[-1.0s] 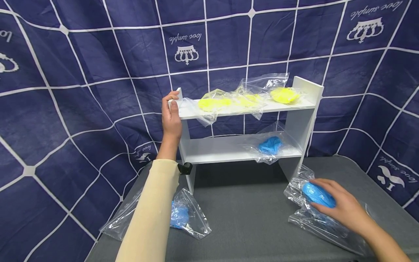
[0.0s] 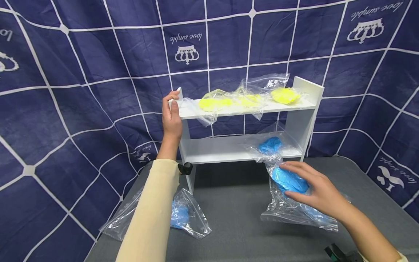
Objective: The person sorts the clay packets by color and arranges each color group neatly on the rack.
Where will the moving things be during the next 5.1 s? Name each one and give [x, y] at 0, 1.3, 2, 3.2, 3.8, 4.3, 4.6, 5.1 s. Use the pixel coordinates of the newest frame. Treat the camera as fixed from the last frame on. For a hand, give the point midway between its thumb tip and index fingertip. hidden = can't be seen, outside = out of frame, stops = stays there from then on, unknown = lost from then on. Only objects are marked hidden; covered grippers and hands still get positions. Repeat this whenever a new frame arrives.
blue clay in clear plastic bag: [289, 181] [251, 139] [248, 144] stops
right hand: [283, 182] [246, 137] [245, 140] [279, 154] [304, 180] [310, 201] [312, 207] [311, 211]

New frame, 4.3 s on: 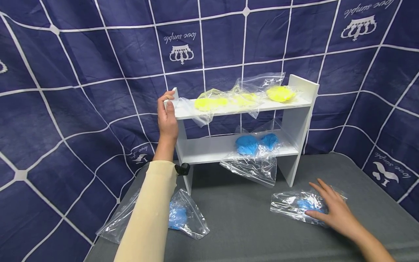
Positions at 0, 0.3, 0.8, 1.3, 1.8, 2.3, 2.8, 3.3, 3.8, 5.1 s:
blue clay in clear plastic bag: [310, 207] [310, 207] [313, 210] [311, 211] [298, 212] [274, 216] [257, 213] [243, 206] [236, 173] [225, 141]
right hand: [308, 199] [309, 204] [309, 209] [307, 211] [295, 212] [272, 216] [255, 214] [242, 203] [235, 172] [222, 140]

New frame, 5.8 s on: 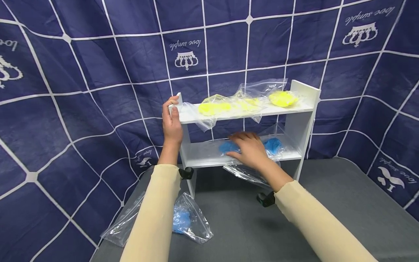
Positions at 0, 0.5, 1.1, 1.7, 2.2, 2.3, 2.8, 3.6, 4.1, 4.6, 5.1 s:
left hand: [172, 105] [172, 105] [172, 105] [172, 105] [173, 105] [171, 105] [168, 114] [185, 195] [179, 227] stops
right hand: [226, 146] [247, 134] [300, 87] [308, 84] [308, 86] stops

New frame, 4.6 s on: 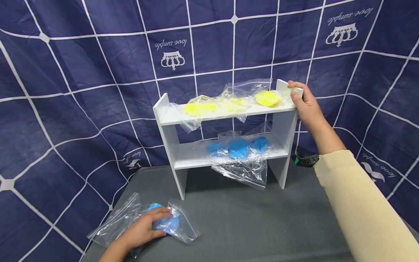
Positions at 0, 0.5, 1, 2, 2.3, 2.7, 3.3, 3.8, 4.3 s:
blue clay in clear plastic bag: [168, 223] [170, 222] [174, 215] [191, 182] [197, 161] [198, 151] [197, 152] [196, 152] [193, 153]
left hand: [166, 228] [166, 227] [169, 220] [184, 186] [190, 165] [195, 150] [195, 151] [193, 152] [183, 165]

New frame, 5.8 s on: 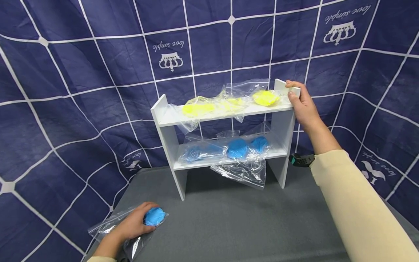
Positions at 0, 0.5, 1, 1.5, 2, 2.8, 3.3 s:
blue clay in clear plastic bag: [155, 216] [155, 217] [168, 209] [183, 177] [198, 146] [208, 142] [206, 143]
left hand: [153, 221] [153, 222] [166, 213] [181, 183] [196, 149] [208, 140] [207, 139]

